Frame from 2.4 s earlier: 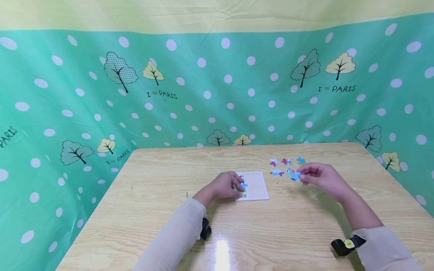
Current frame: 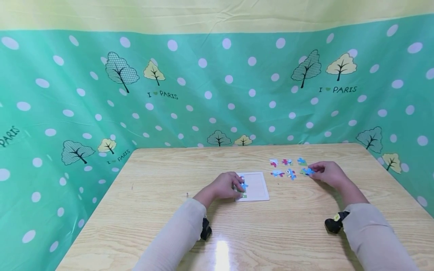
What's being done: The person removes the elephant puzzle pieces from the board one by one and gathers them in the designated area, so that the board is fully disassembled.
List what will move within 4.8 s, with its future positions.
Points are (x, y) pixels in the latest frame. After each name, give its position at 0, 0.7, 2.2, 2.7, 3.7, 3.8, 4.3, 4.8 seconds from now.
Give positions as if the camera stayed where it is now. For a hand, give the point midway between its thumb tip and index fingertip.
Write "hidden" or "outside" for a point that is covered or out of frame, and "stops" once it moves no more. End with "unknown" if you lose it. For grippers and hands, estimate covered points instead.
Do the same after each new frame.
left hand: (241, 196) (241, 196) (241, 197) (241, 196) (241, 194) (241, 194) (239, 191) (238, 185)
right hand: (310, 172) (310, 171) (300, 169) (289, 171) (254, 181) (251, 180) (246, 180) (244, 183)

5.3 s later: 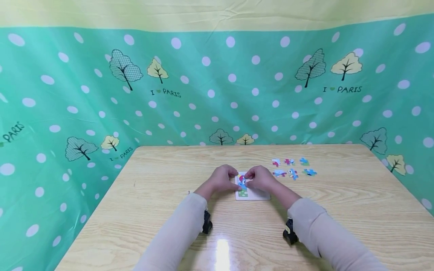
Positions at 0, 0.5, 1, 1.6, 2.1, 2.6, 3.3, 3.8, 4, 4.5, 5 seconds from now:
pink and yellow corner puzzle piece: (242, 178) (242, 177) (242, 177) (243, 177) (246, 174) (253, 173) (261, 178) (270, 182) (273, 182) (281, 184) (283, 183)
right hand: (244, 183) (244, 182) (245, 180) (245, 180) (249, 176) (256, 176) (264, 183) (272, 186) (276, 187) (285, 189) (287, 187)

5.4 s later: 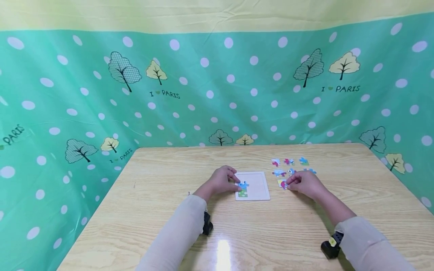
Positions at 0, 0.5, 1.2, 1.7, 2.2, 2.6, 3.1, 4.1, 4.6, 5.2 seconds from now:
right hand: (287, 188) (287, 183) (278, 174) (271, 173) (260, 174) (250, 177) (243, 183) (243, 187) (243, 185) (245, 183)

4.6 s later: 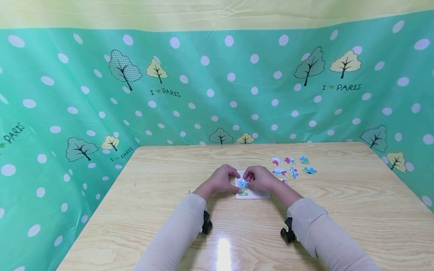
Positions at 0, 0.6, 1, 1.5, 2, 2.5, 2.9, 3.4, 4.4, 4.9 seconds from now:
light blue puzzle piece: (242, 183) (242, 183) (245, 181) (251, 180) (257, 179) (265, 177) (273, 176) (281, 175) (295, 179) (297, 183)
right hand: (243, 184) (245, 181) (247, 178) (253, 178) (260, 178) (268, 175) (276, 174) (284, 175) (298, 179) (301, 182)

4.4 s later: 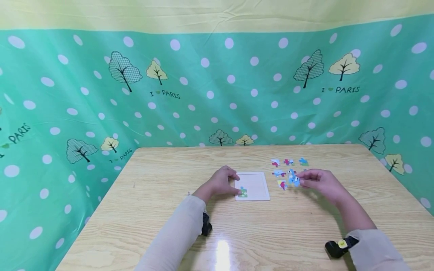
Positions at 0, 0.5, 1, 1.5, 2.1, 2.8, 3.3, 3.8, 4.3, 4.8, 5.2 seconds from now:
right hand: (298, 180) (300, 184) (300, 185) (300, 185) (300, 183) (293, 179) (280, 180) (268, 179) (253, 183) (243, 192) (241, 195)

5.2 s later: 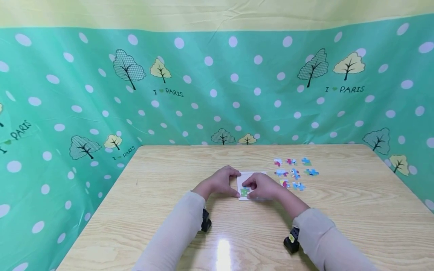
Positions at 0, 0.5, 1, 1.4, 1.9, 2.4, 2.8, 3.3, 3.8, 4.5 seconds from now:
green corner puzzle piece: (245, 192) (245, 193) (246, 192) (249, 191) (256, 190) (265, 188) (271, 185) (281, 182) (294, 182) (309, 181)
right hand: (243, 193) (243, 194) (245, 191) (249, 188) (256, 187) (265, 185) (272, 183) (282, 180) (296, 178) (311, 178)

